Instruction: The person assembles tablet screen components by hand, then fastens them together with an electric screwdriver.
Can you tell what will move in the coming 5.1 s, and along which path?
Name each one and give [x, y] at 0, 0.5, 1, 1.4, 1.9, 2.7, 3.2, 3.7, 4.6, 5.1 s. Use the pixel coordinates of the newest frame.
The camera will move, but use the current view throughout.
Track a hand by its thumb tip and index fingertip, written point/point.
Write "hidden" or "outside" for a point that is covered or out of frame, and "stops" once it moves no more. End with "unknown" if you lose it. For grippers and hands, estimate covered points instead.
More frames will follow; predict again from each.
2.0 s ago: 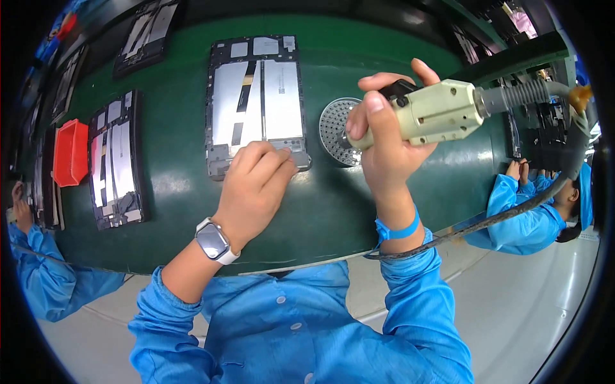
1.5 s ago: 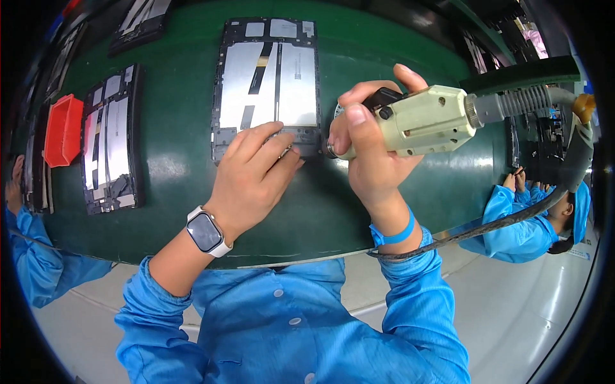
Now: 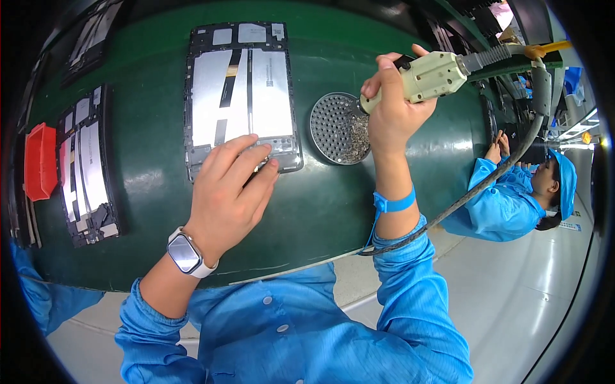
pale green electric screwdriver: [423, 79] [421, 78] [428, 110] [326, 140] [329, 152] [433, 129] [426, 123] [426, 109] [405, 83] [405, 83]
black and silver tablet screen assembly: [241, 96] [245, 98] [188, 126] [168, 137] [171, 154] [284, 117] [282, 115] outside outside outside
round perforated metal screw tray: [341, 128] [341, 128] [341, 128] [341, 128] [341, 128] [341, 128] [341, 128] [341, 128] [324, 135] [331, 139]
left hand: [268, 179]/[271, 165] [268, 177]/[270, 165] [261, 182]/[252, 147] [264, 177]/[253, 152] [258, 161]/[256, 150] [253, 177]/[253, 160] [254, 178]/[255, 161] [201, 57]/[196, 44] [252, 101]/[248, 86] [252, 103]/[249, 89]
right hand: [386, 61]/[412, 46] [382, 61]/[410, 44] [385, 77]/[427, 45] [293, 114]/[341, 51] [284, 120]/[334, 53] [333, 96]/[382, 46] [327, 93]/[377, 43] [338, 87]/[382, 45] [320, 168]/[353, 101] [448, 173]/[469, 152]

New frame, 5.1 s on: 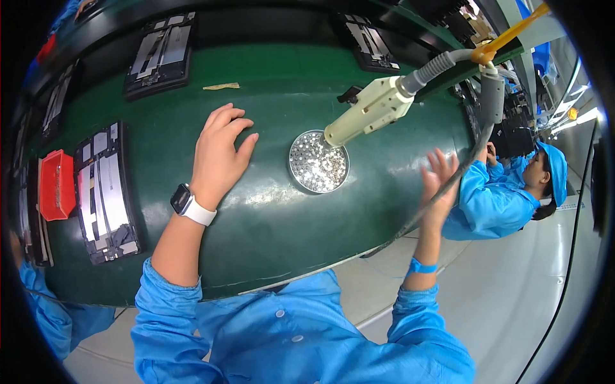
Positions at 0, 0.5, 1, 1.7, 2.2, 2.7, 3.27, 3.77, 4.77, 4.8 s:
round perforated metal screw tray: [319, 161] [319, 161] [319, 161] [314, 164] [326, 156] [321, 162] [322, 159] [323, 157] [351, 148] [355, 147]
right hand: [430, 177]/[448, 154] [326, 214]/[333, 169] [318, 225]/[312, 185] [314, 194]/[328, 139] [316, 191]/[334, 142] [306, 211]/[312, 157] [322, 215]/[322, 167] [322, 188]/[339, 135] [330, 168]/[353, 132] [340, 168]/[364, 132]

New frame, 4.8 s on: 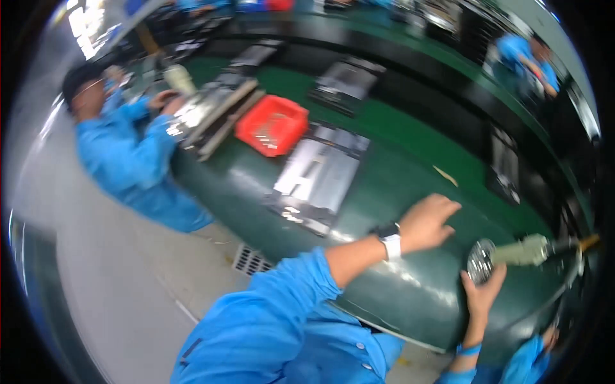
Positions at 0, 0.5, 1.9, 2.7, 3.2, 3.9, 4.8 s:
round perforated metal screw tray: [481, 261] [468, 250] [472, 256] [473, 263] [468, 263] [463, 267] [467, 260]
left hand: [441, 223]/[445, 199] [155, 93]/[145, 96] [415, 186]/[416, 171] [408, 193]/[411, 180] [405, 193]/[408, 183] [420, 201]/[423, 194] [411, 196]/[414, 188]
right hand: [461, 272]/[491, 253] [454, 265]/[485, 241] [457, 269]/[488, 249] [454, 277]/[489, 254] [441, 284]/[467, 256] [453, 276]/[484, 249] [431, 293]/[455, 262]

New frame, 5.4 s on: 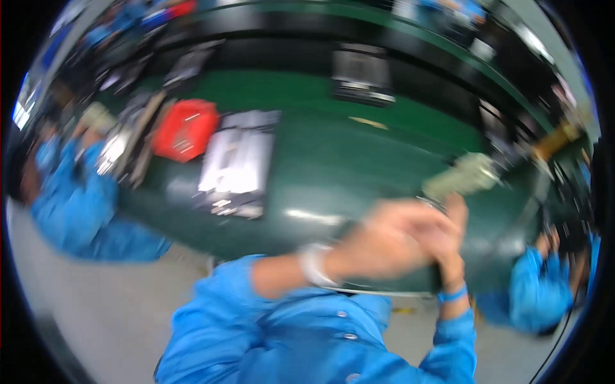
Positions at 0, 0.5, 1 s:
round perforated metal screw tray: [430, 206] [443, 206] [448, 206]
right hand: [420, 222]/[451, 194] [433, 214]/[456, 187] [439, 216]/[464, 192]

